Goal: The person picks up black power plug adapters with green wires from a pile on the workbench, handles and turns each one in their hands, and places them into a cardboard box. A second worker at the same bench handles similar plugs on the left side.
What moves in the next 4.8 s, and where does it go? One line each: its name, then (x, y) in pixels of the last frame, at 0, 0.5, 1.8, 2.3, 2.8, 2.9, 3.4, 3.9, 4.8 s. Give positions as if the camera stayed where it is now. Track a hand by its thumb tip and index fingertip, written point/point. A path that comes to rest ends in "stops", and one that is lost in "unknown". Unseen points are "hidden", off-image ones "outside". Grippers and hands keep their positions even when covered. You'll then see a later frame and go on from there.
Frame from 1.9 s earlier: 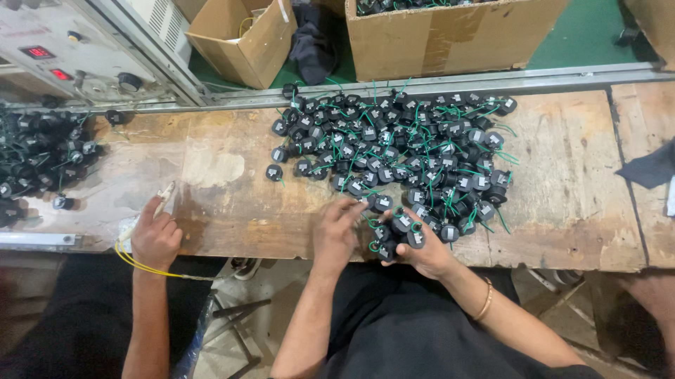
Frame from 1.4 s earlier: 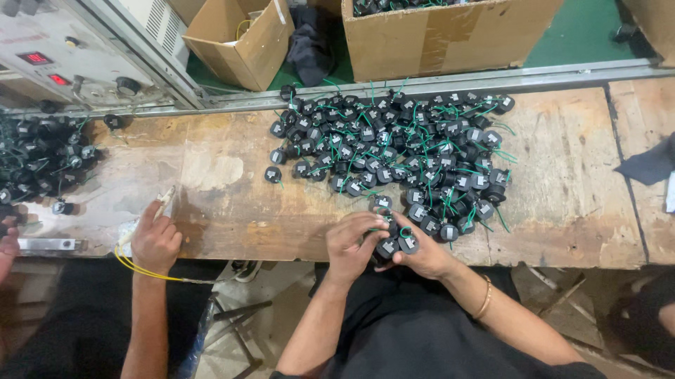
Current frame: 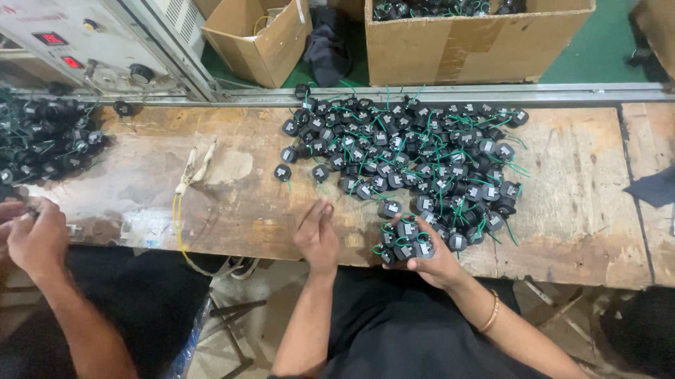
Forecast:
bunch of black plugs with green wires: (406, 241) (411, 242) (431, 175) (421, 5) hidden hidden hidden hidden hidden
black plug with green wire: (283, 172) (283, 172) (283, 172) (297, 178) (348, 229) (392, 249) (389, 256) (395, 248) (389, 248)
black plug with green wire: (320, 173) (320, 173) (320, 173) (320, 173) (320, 173) (320, 173) (320, 173) (310, 192) (379, 236)
left hand: (327, 208)/(327, 199) (398, 230)/(400, 224) (298, 196)/(279, 177) (285, 180)/(277, 168) (333, 214)/(325, 207) (379, 231)/(377, 225) (389, 244)/(375, 233) (298, 188)/(294, 179) (393, 233)/(375, 231)
right hand: (410, 264)/(400, 217) (411, 263)/(400, 217) (444, 185)/(437, 141) outside (379, 257)/(372, 213) (381, 263)/(383, 223) (378, 272)/(378, 247) (383, 256)/(379, 234) (379, 264)/(381, 230)

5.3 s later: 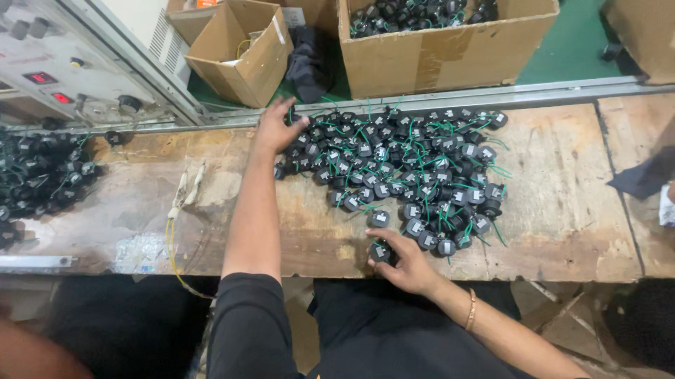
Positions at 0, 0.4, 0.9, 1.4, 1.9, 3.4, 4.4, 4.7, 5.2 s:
bunch of black plugs with green wires: hidden hidden hidden hidden (391, 249) (403, 258) (392, 258) (389, 268) (398, 248)
left hand: (320, 112)/(304, 80) (316, 164)/(302, 149) (295, 213)/(288, 198) (288, 245)/(279, 230) (342, 252)/(346, 247) (306, 256)/(320, 240) (370, 263)/(367, 256) (350, 252)/(340, 255) (296, 224)/(294, 215)
right hand: (373, 262)/(368, 232) (371, 263)/(368, 234) (376, 260)/(364, 246) (376, 260)/(368, 254) (381, 267)/(378, 234) (379, 270)/(396, 257) (378, 268)/(379, 245) (375, 281)/(374, 260) (400, 258)/(392, 240)

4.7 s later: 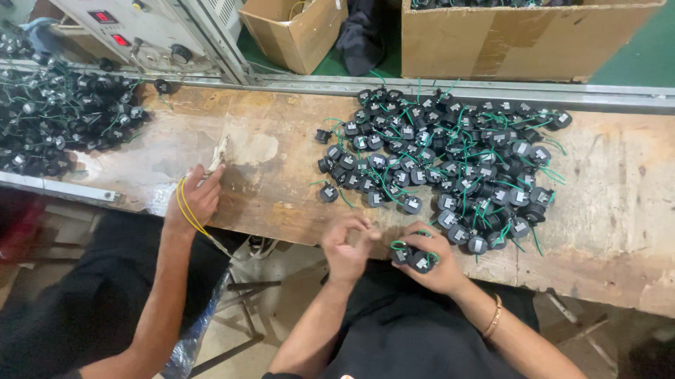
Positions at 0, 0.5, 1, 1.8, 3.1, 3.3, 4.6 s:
bunch of black plugs with green wires: (412, 256) (425, 237) (420, 234) (424, 231) (428, 231) (430, 234) (423, 231)
black plug with green wire: (328, 193) (331, 197) (404, 239) hidden hidden hidden hidden
left hand: (375, 233)/(364, 234) (325, 197)/(324, 187) (397, 222)/(397, 215) (385, 224)/(384, 214) (332, 199)/(349, 182) (330, 193)/(332, 182) (387, 223)/(382, 222)
right hand: (395, 266)/(398, 244) (426, 248)/(421, 229) (415, 247)/(414, 218) (424, 242)/(423, 216) (421, 249)/(426, 217) (431, 247)/(425, 222) (425, 243)/(427, 216)

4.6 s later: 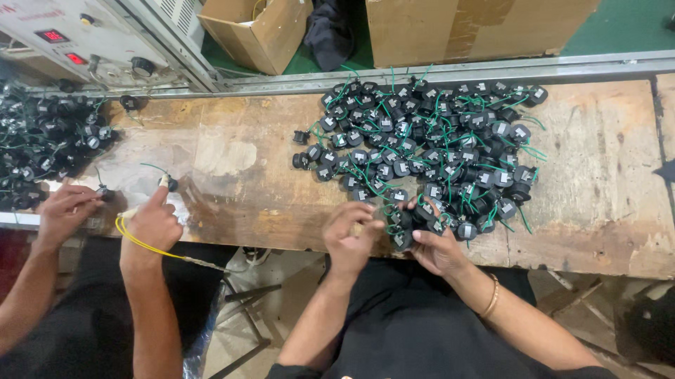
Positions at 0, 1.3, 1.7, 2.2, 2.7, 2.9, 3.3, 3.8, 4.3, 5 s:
black plug with green wire: hidden hidden hidden hidden (326, 180) (319, 180) (395, 230) (392, 239) (395, 245) hidden
black plug with green wire: hidden hidden hidden hidden (259, 135) (259, 135) (259, 135) (259, 135) (259, 135) (394, 230)
left hand: (375, 219)/(370, 220) (394, 239)/(383, 237) (393, 234)/(389, 235) (334, 180)/(327, 156) (336, 178)/(328, 164) (332, 177)/(322, 165) (389, 218)/(386, 210) (370, 235)/(371, 229) (294, 178)/(290, 179) (379, 206)/(380, 199)
right hand: (415, 235)/(414, 207) (390, 255)/(389, 211) (393, 256)/(392, 217) (419, 227)/(412, 172) outside (391, 179)/(373, 145) (394, 243)/(387, 211) (393, 252)/(388, 238) (382, 256)/(383, 241) (388, 242)/(388, 214)

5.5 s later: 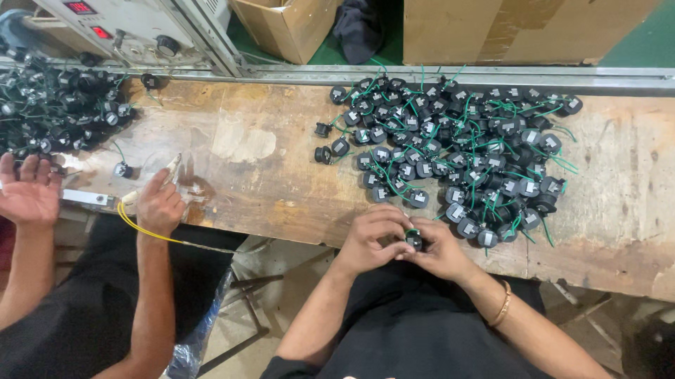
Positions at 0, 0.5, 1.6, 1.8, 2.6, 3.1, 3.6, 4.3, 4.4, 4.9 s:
bunch of black plugs with green wires: hidden hidden (418, 236) (419, 227) (435, 228) (439, 227) (426, 246) (423, 247) (428, 241) (439, 230)
black plug with green wire: (323, 155) (327, 158) (414, 232) hidden hidden hidden hidden hidden hidden hidden
black plug with green wire: (323, 130) (323, 130) (323, 130) (323, 130) (326, 129) (343, 183) (412, 243) hidden hidden hidden
black plug with green wire: (340, 147) (340, 147) (340, 147) (340, 147) (340, 147) (340, 147) (340, 147) (340, 147) (340, 147) (337, 185)
left hand: (409, 246)/(400, 235) (331, 171)/(329, 148) (411, 208)/(413, 210) (391, 217)/(397, 213) (337, 125)/(323, 100) (340, 180)/(344, 174) (410, 230)/(418, 223) (369, 193)/(362, 182) (354, 173)/(342, 153) (349, 179)/(338, 174)
right hand: (397, 258)/(404, 238) (402, 250)/(398, 224) (407, 249)/(408, 221) (409, 242)/(413, 217) (427, 242)/(428, 221) (434, 237)/(422, 212) (407, 260)/(406, 238) (405, 261)/(405, 242) (412, 254)/(407, 238) (436, 241)/(427, 219)

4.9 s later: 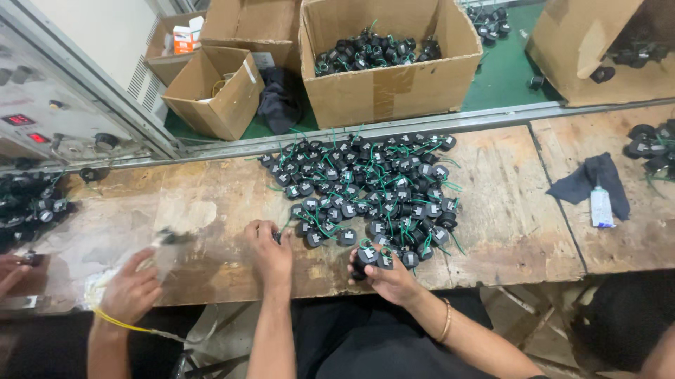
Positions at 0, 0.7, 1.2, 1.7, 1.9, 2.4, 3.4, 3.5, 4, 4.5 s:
bunch of black plugs with green wires: (370, 260) (365, 262) (366, 259) (363, 262) (362, 260) (359, 258) (366, 256) (366, 257) (359, 261) (354, 268)
black plug with green wire: (277, 238) (355, 275) hidden hidden hidden hidden hidden hidden hidden hidden
left hand: (286, 230)/(275, 228) (343, 263)/(344, 260) (349, 279)/(348, 271) (338, 271)/(341, 262) (343, 269)/(342, 260) (308, 248)/(302, 241) (350, 259)/(344, 247) (344, 259)/(341, 249) (338, 267)/(328, 262) (313, 234)/(301, 224)
right hand: (368, 270)/(359, 252) (364, 271)/(352, 246) (352, 273)/(355, 244) (353, 284)/(353, 246) (349, 284)/(352, 247) (355, 272)/(349, 246) (361, 271)/(355, 243) (362, 271)/(356, 243) (357, 280)/(352, 249) (358, 275)/(343, 246)

